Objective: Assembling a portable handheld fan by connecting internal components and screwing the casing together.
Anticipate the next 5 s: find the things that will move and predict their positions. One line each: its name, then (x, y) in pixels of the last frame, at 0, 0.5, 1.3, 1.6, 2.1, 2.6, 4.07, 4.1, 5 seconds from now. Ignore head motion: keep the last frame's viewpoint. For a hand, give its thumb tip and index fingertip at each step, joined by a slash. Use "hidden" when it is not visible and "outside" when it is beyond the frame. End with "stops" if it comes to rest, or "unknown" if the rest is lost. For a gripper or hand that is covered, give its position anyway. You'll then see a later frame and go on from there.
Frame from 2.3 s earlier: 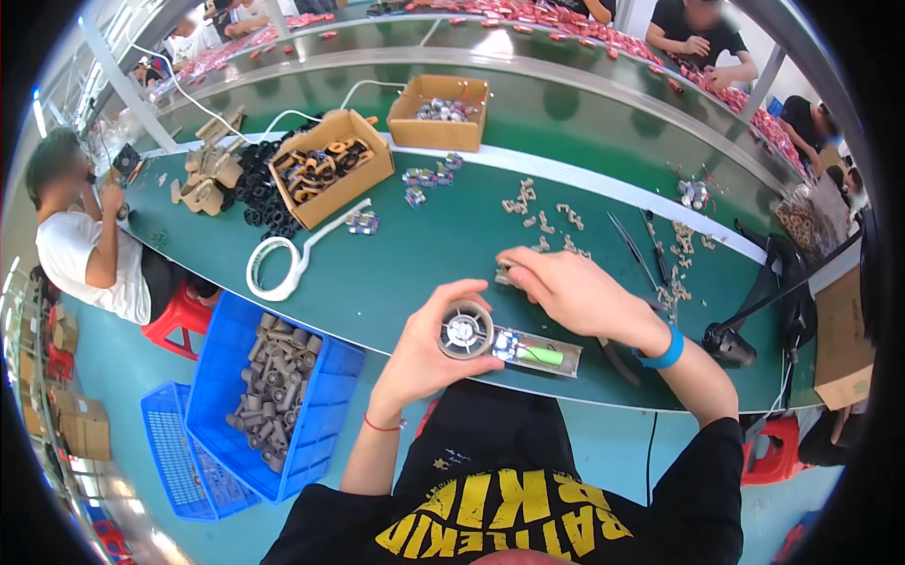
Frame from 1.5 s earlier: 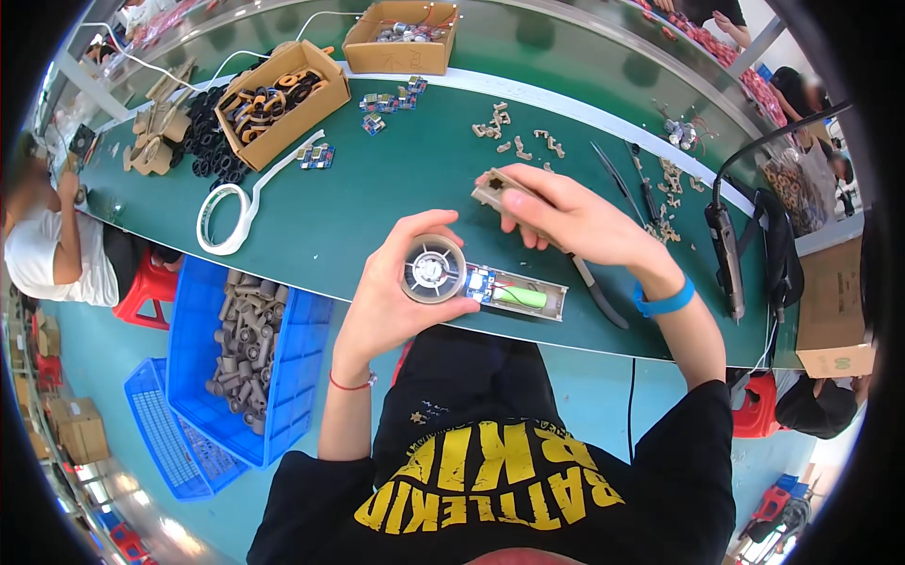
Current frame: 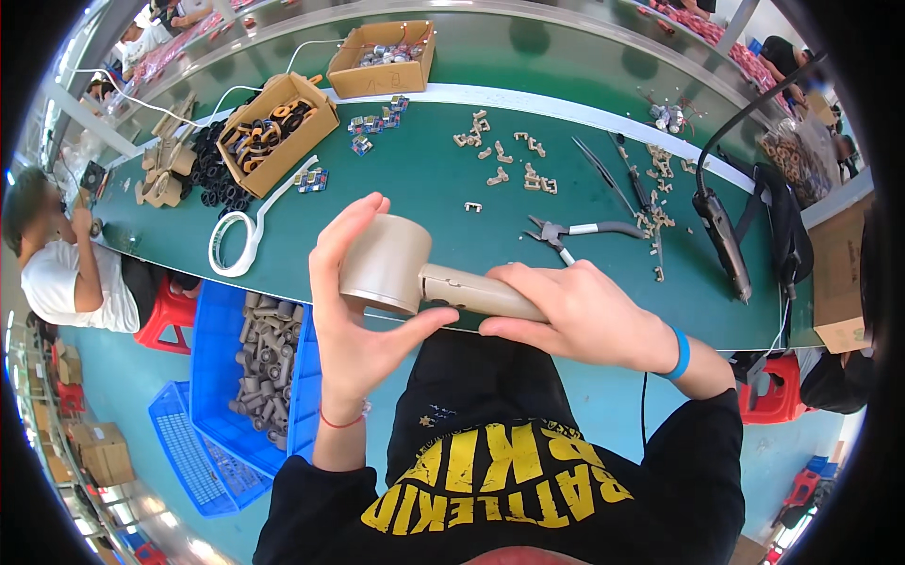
beige handheld fan body: (421, 280) (416, 262) (327, 248) (374, 240) (415, 199) (449, 201) (441, 237) (442, 237) (439, 246)
beige fan handle cover: (484, 294) (480, 276) (365, 297) (401, 295) (445, 267) (471, 267) (458, 285) (459, 285) (464, 301)
small beige switch button: (472, 206) (472, 206) (472, 206) (476, 209) (484, 217) (478, 229) (459, 262) (460, 264) hidden
left hand: (459, 317)/(373, 211) (452, 297)/(374, 199) (343, 269)/(367, 240) (384, 262)/(404, 241) (440, 233)/(445, 188) (492, 273)/(467, 180) (483, 284)/(441, 205) (481, 283)/(441, 206) (461, 281)/(435, 211)
right hand: (489, 340)/(492, 286) (473, 316)/(503, 286) (487, 212)/(485, 205) (482, 220)/(482, 211) (503, 232)/(497, 203) (502, 247)/(494, 216) (481, 260)/(477, 251) (480, 263)/(479, 252) (478, 283)/(469, 260)

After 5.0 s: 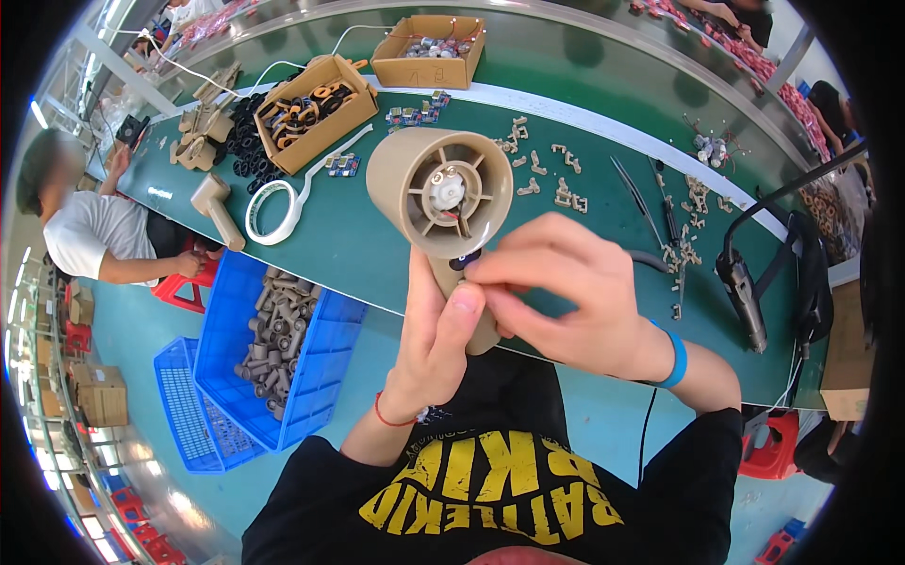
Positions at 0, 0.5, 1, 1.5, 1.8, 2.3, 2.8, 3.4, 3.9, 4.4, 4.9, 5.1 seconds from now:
beige handheld fan body: (455, 251) (459, 251) (453, 261) (461, 263) (456, 263) (469, 263) (392, 255) (402, 255) (411, 255) (420, 254) (412, 260) (412, 266)
beige fan handle cover: (472, 311) (473, 308) (466, 317) (475, 311) (472, 322) (485, 315) (427, 315) (433, 312) (428, 313) (454, 309) (455, 290) (457, 296)
black electric screwdriver: (741, 298) (741, 298) (741, 298) (741, 298) (741, 298) (741, 298) (741, 298) (741, 298) (743, 296) (744, 295) (752, 264) (665, 229)
left hand: (471, 290)/(458, 215) (486, 290)/(466, 234) (452, 290)/(462, 229) (478, 310)/(466, 223) (459, 290)/(461, 228) (486, 310)/(469, 226) (406, 272)/(435, 230) (409, 278)/(437, 225) (431, 275)/(445, 231) (435, 284)/(452, 235) (449, 288)/(439, 248) (453, 293)/(441, 254)
right hand: (490, 294)/(483, 271) (504, 290)/(486, 274) (486, 307)/(489, 269) (488, 296)/(491, 243) (485, 305)/(484, 249) (490, 302)/(487, 249) (514, 246)/(496, 218) (524, 253)/(505, 224) (638, 294)/(622, 246) (733, 328)/(756, 287) (739, 251)/(750, 188) (652, 205)/(668, 146)

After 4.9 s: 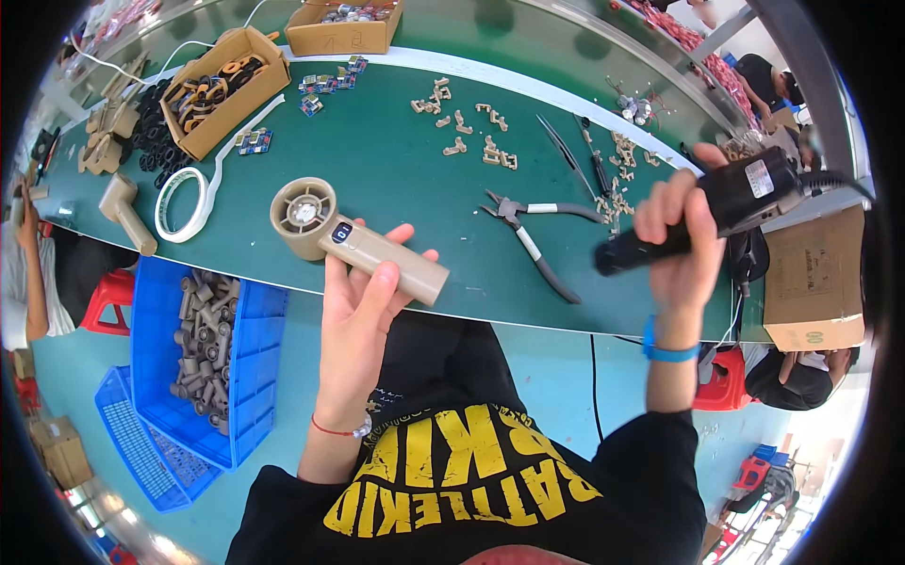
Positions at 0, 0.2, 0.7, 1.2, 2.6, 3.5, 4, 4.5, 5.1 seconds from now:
beige handheld fan body: (339, 233) (340, 241) (358, 227) (358, 227) (379, 278) (428, 381) (427, 385) (435, 362) (419, 349)
beige fan handle cover: (393, 260) (395, 266) (408, 210) (408, 210) (415, 268) hidden hidden hidden hidden
black electric screwdriver: (703, 209) (619, 177) (649, 191) (690, 262) (696, 282) (634, 344) (634, 347) (627, 266) (624, 226)
left hand: (384, 260)/(365, 219) (388, 265)/(367, 225) (405, 293)/(409, 278) (496, 322)/(509, 301) (414, 300)/(410, 259) (494, 400)/(481, 386) (501, 401)/(488, 389) (466, 362)/(454, 365) (466, 341)/(454, 329)
right hand: (690, 197)/(695, 141) (606, 153)/(617, 98) (641, 174)/(657, 110) (750, 271)/(759, 185) (742, 286)/(749, 209) (714, 373)/(736, 267) (699, 377)/(711, 293) (659, 264)/(678, 190) (639, 200)/(658, 139)

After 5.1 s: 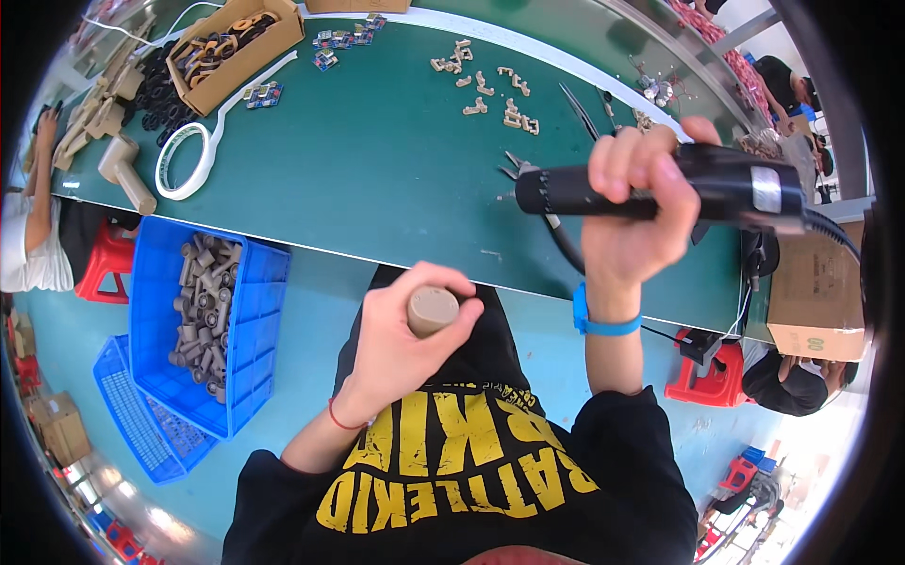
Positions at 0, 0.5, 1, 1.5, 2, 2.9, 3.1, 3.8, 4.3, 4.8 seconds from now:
beige handheld fan body: (430, 312) (440, 297) (452, 314) (449, 307) (463, 319) (442, 327) (447, 328) (426, 337) (606, 252) (756, 268)
beige fan handle cover: hidden hidden hidden hidden hidden hidden hidden (398, 318) (590, 311) (721, 298)
black electric screwdriver: (658, 189) (688, 243) (701, 280) (703, 295) (702, 321) (693, 315) (693, 320) (692, 182) (712, 193) (712, 193)
left hand: (479, 306)/(468, 293) (497, 290)/(503, 269) (495, 294)/(509, 271) (501, 296)/(514, 268) (493, 319)/(483, 305) (504, 337)/(496, 326) (508, 337)/(498, 326) (357, 252)/(369, 282) (565, 445)/(547, 399) (550, 343)/(571, 339)
right hand: (670, 167)/(690, 109) (766, 239)/(767, 172) (775, 303)/(792, 227) (767, 334)/(794, 251) (775, 391)/(820, 289) (751, 388)/(780, 305) (744, 390)/(777, 313) (673, 154)/(679, 160) (595, 372)/(511, 341) (736, 269)/(702, 237)

